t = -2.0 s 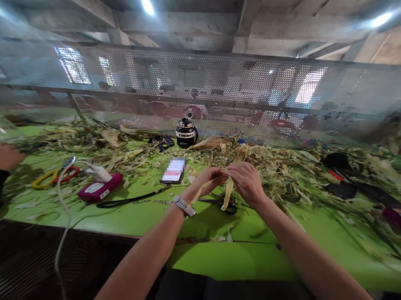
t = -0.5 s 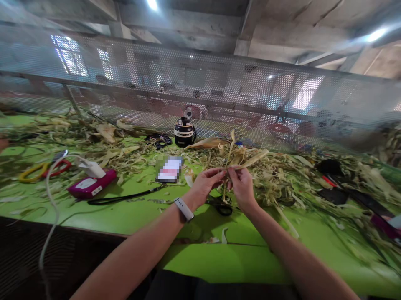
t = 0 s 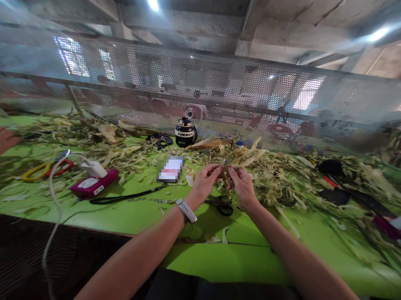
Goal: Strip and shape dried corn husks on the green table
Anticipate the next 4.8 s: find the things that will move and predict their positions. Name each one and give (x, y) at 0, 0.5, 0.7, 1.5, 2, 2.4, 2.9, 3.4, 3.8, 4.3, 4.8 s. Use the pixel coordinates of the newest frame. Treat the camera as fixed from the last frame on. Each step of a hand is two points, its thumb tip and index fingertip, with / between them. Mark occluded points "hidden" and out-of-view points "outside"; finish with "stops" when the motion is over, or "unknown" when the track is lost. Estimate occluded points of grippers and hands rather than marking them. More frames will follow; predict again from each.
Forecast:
knotted corn husk strips: (228, 165) (228, 166) (219, 168) (227, 170) (232, 168) (224, 164) (227, 170) (218, 169) stops
left hand: (225, 169)/(224, 169) (223, 168)/(222, 169) (214, 162)/(213, 168) (230, 175)/(225, 177) (221, 167)/(215, 172) (214, 163)/(210, 167) (220, 171)/(216, 173) (216, 169)/(213, 171) (217, 171)/(214, 173) (219, 173)/(216, 172) (222, 174)/(217, 177)
right hand: (228, 167)/(229, 172) (228, 166)/(229, 175) (221, 174)/(221, 174) (230, 169)/(228, 172) (255, 158)/(257, 165) (237, 175)/(235, 166) (242, 158)/(232, 164) (220, 163)/(222, 170) (218, 170)/(219, 177) (219, 172)/(220, 178) (218, 170)/(221, 173)

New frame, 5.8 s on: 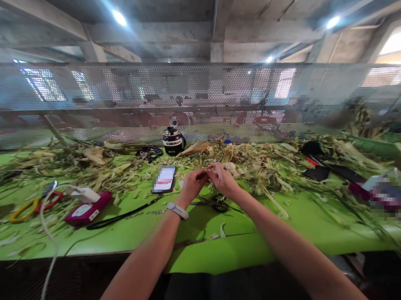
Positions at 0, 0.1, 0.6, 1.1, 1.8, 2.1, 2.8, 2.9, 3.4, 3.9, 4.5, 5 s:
knotted corn husk strips: (207, 171) (208, 170) (211, 173) (211, 172) (210, 173) (212, 175) (221, 180) (227, 183) (224, 176) (213, 173) (211, 169) (210, 168)
left hand: (210, 177)/(210, 178) (211, 175)/(210, 178) (212, 176)/(211, 177) (211, 173)/(210, 174) (214, 177)/(212, 179) (217, 182)/(216, 184) (222, 190)/(222, 195) (226, 199)/(226, 203) (219, 181)/(220, 182) (212, 169)/(208, 178) (204, 164)/(206, 166) (207, 166)/(205, 170)
right hand: (208, 172)/(207, 171) (210, 173)/(206, 169) (210, 171)/(208, 168) (213, 170)/(213, 170) (209, 171)/(211, 171) (213, 172)/(212, 173) (217, 160)/(221, 164) (222, 156)/(227, 160) (229, 151)/(226, 158) (214, 164)/(215, 170) (219, 161)/(218, 162) (214, 167)/(216, 171)

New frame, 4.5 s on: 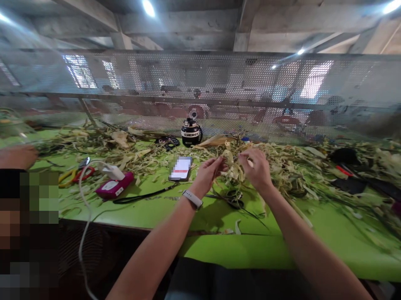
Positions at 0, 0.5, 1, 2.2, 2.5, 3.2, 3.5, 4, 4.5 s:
knotted corn husk strips: (230, 164) (229, 163) (238, 175) (229, 163) (227, 162) (231, 166) (234, 168) (234, 167) (238, 173)
left hand: (224, 159)/(225, 161) (226, 161)/(223, 165) (242, 184)/(239, 186) (228, 161)/(229, 158) (226, 160)/(225, 158) (230, 166)/(230, 161) (235, 168)/(236, 167) (235, 168)/(230, 177) (241, 177)/(239, 181)
right hand: (240, 157)/(238, 158) (233, 163)/(234, 167) (230, 166)/(230, 171) (224, 172)/(221, 174) (222, 173)/(224, 179) (238, 157)/(236, 163) (233, 158)/(230, 169) (234, 160)/(234, 161) (236, 158)/(234, 163)

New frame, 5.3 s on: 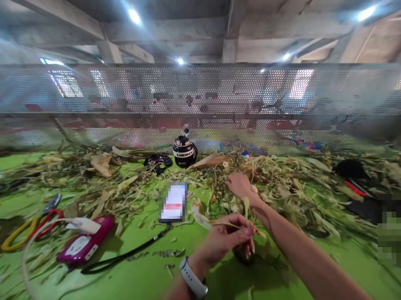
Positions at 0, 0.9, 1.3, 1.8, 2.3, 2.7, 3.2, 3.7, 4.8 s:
knotted corn husk strips: (243, 222) (242, 221) (244, 218) (244, 219) (247, 219) (248, 221) (242, 211) (238, 209) (234, 208)
small pale husk scrap: hidden (244, 170) (249, 163) (379, 128) hidden hidden hidden hidden hidden
left hand: (253, 230)/(253, 235) (248, 224)/(245, 228) (245, 222)/(242, 225) (248, 224)/(246, 227) (249, 224)/(252, 225) (249, 225)/(247, 225) (239, 213)/(245, 217) (239, 210)/(236, 209) (225, 201)/(222, 197)
right hand: (227, 181)/(230, 184) (249, 170)/(247, 171) (252, 173)/(247, 166) (355, 168)/(381, 157) (255, 180)/(246, 167) (248, 213)/(249, 218) (244, 195)/(243, 193) (244, 216)/(244, 220) (242, 222)/(242, 223)

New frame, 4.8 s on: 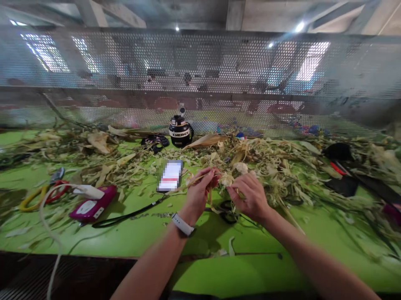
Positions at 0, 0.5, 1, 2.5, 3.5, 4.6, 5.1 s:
knotted corn husk strips: (222, 179) (214, 176) (223, 179) (226, 186) (224, 184) (224, 185) (226, 188)
left hand: (215, 173)/(213, 170) (212, 171)/(208, 168) (219, 177)/(217, 170) (227, 185)/(222, 180) stops
right hand: (229, 190)/(229, 191) (218, 195)/(221, 204) (230, 186)/(227, 186) (227, 180)/(229, 187) stops

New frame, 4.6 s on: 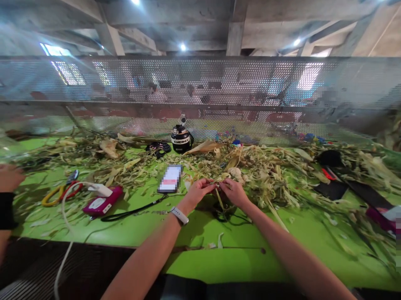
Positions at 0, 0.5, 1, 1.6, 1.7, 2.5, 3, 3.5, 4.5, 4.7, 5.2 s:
knotted corn husk strips: (217, 187) (218, 190) (217, 189) (218, 182) (221, 182) (214, 185) (220, 175) (219, 172) (214, 171) (214, 171) (212, 175)
left hand: (218, 187)/(215, 183) (218, 188)/(215, 185) (217, 187)/(215, 185) (218, 179)/(218, 180) (220, 182)/(220, 181) (223, 190)/(223, 190) (221, 171)/(222, 170) (218, 172)/(220, 172) (213, 172)/(213, 170) stops
right hand: (220, 183)/(220, 189) (221, 184)/(221, 188) (222, 187)/(220, 189) (222, 187)/(214, 182) (224, 184)/(217, 180) (220, 184)/(216, 183) (223, 163)/(220, 166) (222, 169)/(221, 172) (214, 175)/(216, 179) (214, 177)/(214, 181) (213, 179)/(212, 180)

